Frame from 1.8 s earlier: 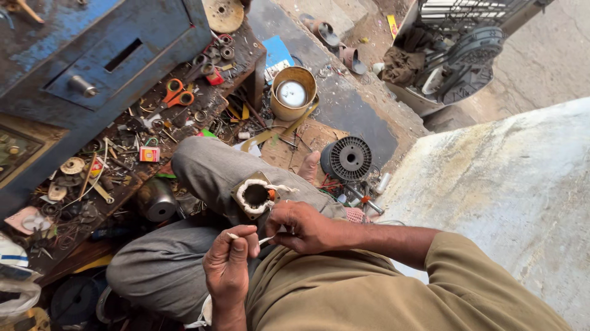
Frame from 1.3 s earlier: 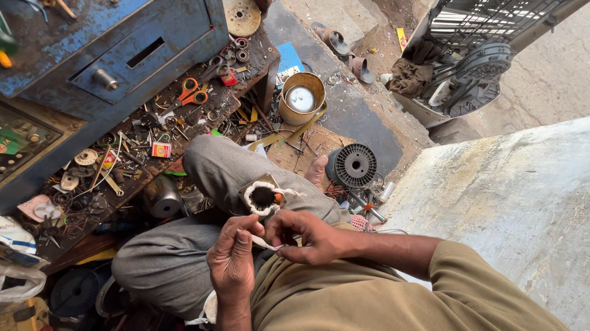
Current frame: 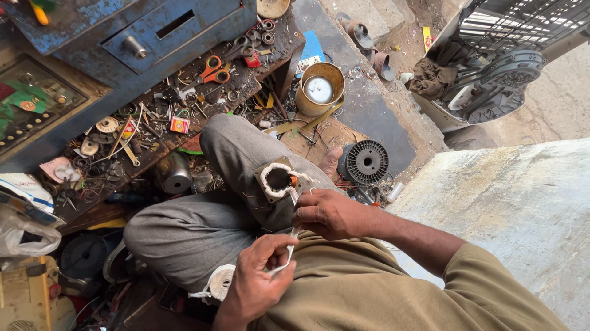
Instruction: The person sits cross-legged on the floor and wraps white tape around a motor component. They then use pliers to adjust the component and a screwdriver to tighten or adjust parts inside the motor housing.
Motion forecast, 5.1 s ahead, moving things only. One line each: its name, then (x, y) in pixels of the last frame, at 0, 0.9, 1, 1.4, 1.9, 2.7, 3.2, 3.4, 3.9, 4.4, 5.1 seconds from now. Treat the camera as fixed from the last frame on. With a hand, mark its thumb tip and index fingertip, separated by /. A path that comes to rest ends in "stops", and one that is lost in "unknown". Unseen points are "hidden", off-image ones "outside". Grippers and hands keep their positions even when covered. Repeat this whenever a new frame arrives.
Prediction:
strip of white cloth tape: (290, 244) (297, 251) (296, 247) (282, 212) (293, 206) (289, 234) (289, 198) (286, 202) (293, 199) (308, 185) (290, 182)
left hand: (293, 265)/(295, 241) (306, 240)/(296, 211) (306, 244)/(302, 226) (303, 239)/(300, 239) (297, 228)/(277, 190) (301, 232)/(286, 195) (290, 213)/(292, 202) (270, 190)/(273, 188) (290, 184)/(290, 189) (291, 196)/(281, 174) (296, 195)/(273, 170)
right hand: (300, 232)/(297, 225) (309, 246)/(299, 231) (312, 245)/(303, 223) (322, 252)/(309, 215) (307, 236)/(304, 223) (299, 225)/(304, 218) (308, 212)/(306, 206) (308, 191)/(308, 185) (300, 190)/(301, 183) (328, 184)/(332, 181) (301, 187)/(304, 181)

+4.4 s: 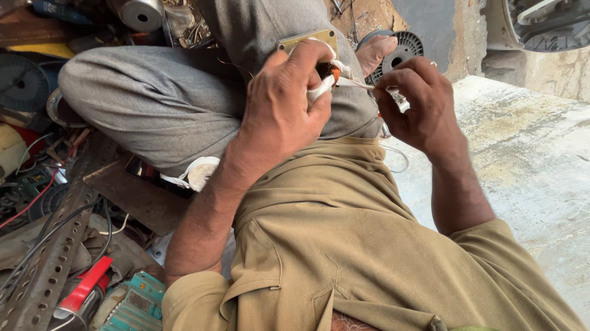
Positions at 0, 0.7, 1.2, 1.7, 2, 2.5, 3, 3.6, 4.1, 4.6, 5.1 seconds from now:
square motor stator with taped windings: (319, 63) (311, 58) (308, 56) (306, 53) (304, 53) (304, 51) (304, 51) (305, 53) (315, 63) (308, 64) (296, 71)
strip of white cloth tape: (350, 83) (330, 71) (320, 59) (336, 72) (384, 69) (337, 67) (337, 72) (336, 71) (340, 100) (330, 112) (320, 125)
left hand: (326, 92)/(326, 56) (332, 93)/(319, 46) (329, 96)/(328, 76) (330, 89)/(329, 72) (330, 80)/(325, 63) (335, 82)/(327, 67) (335, 81)/(327, 67) (335, 82)/(327, 67) (307, 103)/(308, 87) (302, 101)/(309, 86) (340, 174)/(348, 159)
right hand: (372, 86)/(381, 84) (340, 83)/(348, 75) (328, 76)/(324, 65) (337, 81)/(352, 72) (441, 74)/(446, 71) (348, 72)/(348, 63) (351, 75)/(356, 68) (340, 85)/(368, 88) (350, 115)/(379, 115) (340, 129)/(347, 133) (326, 116)/(314, 106)

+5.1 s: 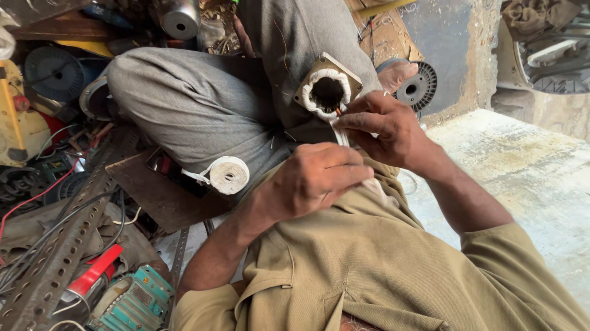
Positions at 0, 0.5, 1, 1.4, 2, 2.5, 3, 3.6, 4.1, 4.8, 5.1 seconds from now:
strip of white cloth tape: (343, 140) (337, 156) (333, 185) (335, 190) (322, 144) (316, 123) (316, 112) (323, 117) (323, 117) (306, 104) (320, 117)
left hand: (359, 187)/(368, 173) (341, 255)/(318, 221) (338, 167)/(338, 137) (345, 203)/(338, 189) (333, 149)/(326, 146) (329, 146)/(327, 131) (303, 99)/(303, 100) (317, 95)/(308, 108) (321, 99)/(317, 108) (324, 133)/(322, 112) (325, 127)/(319, 110)
right hand: (348, 133)/(338, 122) (336, 143)/(336, 137) (340, 172)/(343, 159) (350, 165)/(335, 148) (332, 165)/(326, 135) (327, 137)/(336, 128) (333, 130)/(337, 120) (335, 125)/(341, 119) (330, 124)/(338, 117) (347, 130)/(356, 127) (330, 120)/(338, 114)

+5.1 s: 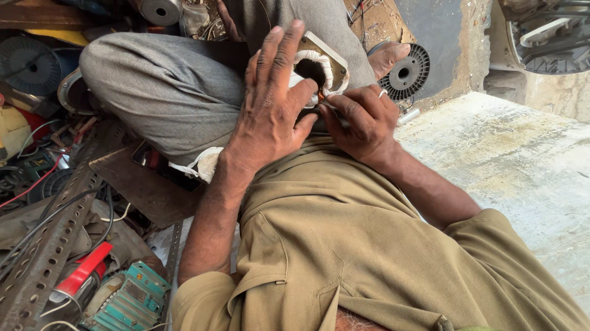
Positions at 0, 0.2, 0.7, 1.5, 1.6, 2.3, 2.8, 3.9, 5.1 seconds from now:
strip of white cloth tape: (312, 101) (315, 102) (335, 110) (315, 97) (317, 96) (323, 90) (331, 100) (326, 91) (340, 110)
left hand: (316, 112)/(310, 95) (316, 100)/(309, 100) (312, 118)/(309, 99) (320, 122)/(291, 78) (318, 116)/(292, 74) (316, 96)/(300, 65) (316, 95)/(297, 62) (324, 101)/(324, 87) (329, 105)/(334, 85)
right hand: (322, 104)/(330, 97) (320, 103)/(329, 99) (345, 120)/(351, 117) (327, 109)/(334, 105) (326, 107)/(335, 102) (326, 103)/(346, 84) (355, 78)/(364, 74) (340, 102)/(349, 100) (362, 112)/(352, 122)

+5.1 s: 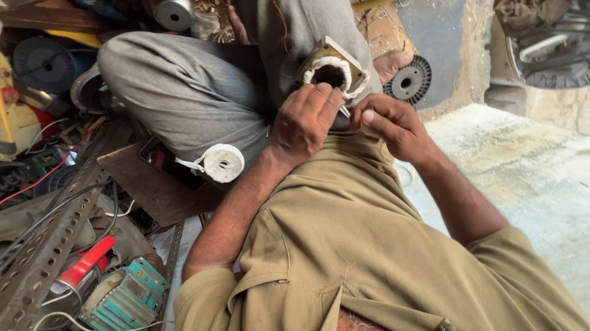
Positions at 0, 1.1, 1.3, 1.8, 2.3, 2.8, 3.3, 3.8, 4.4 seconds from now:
square motor stator with taped windings: (331, 74) (327, 65) (327, 65) (324, 69) (320, 69) (323, 73) (346, 68) stops
strip of white cloth tape: (345, 111) (356, 106) (360, 104) (368, 100) (378, 96) (342, 99) (352, 99) (350, 104) (352, 111)
left hand: (334, 106)/(339, 86) (346, 98)/(346, 91) (348, 95)/(340, 101) (362, 103)/(351, 94) (357, 98)/(355, 77) (320, 79)/(319, 69) (340, 63)/(345, 61) (352, 80)/(350, 76) (355, 74)/(352, 72)
right hand: (366, 114)/(356, 123) (374, 108)/(374, 121) (378, 107)/(381, 121) (351, 107)/(356, 99) (362, 106)/(362, 96) (358, 84)/(360, 79) (376, 79)/(376, 76) (364, 95)/(362, 85) (370, 83)/(370, 73)

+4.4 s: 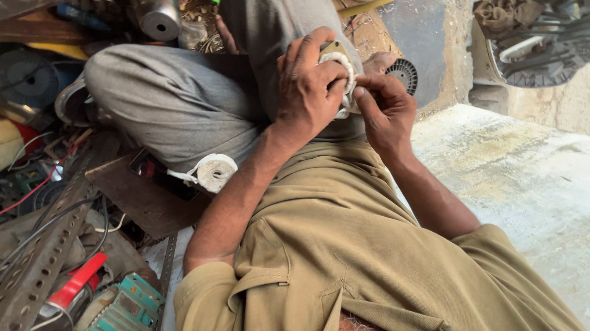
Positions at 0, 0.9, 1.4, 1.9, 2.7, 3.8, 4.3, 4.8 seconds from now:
strip of white cloth tape: (344, 112) (344, 112) (344, 112) (344, 112) (345, 111) (344, 101) (345, 102) (352, 141)
left hand: (343, 81)/(340, 79) (343, 84)/(341, 81) (336, 81)/(334, 82) (336, 77)/(331, 76) (322, 89)/(315, 92) (333, 108)/(329, 107) (336, 127)/(331, 98) (341, 145)/(340, 144)
right hand: (358, 89)/(358, 79) (356, 87)/(357, 83) (351, 96)/(346, 81) (354, 90)/(358, 83) (360, 119)/(365, 119) (339, 105)/(337, 92) (348, 110)/(353, 108) (389, 76)/(389, 73)

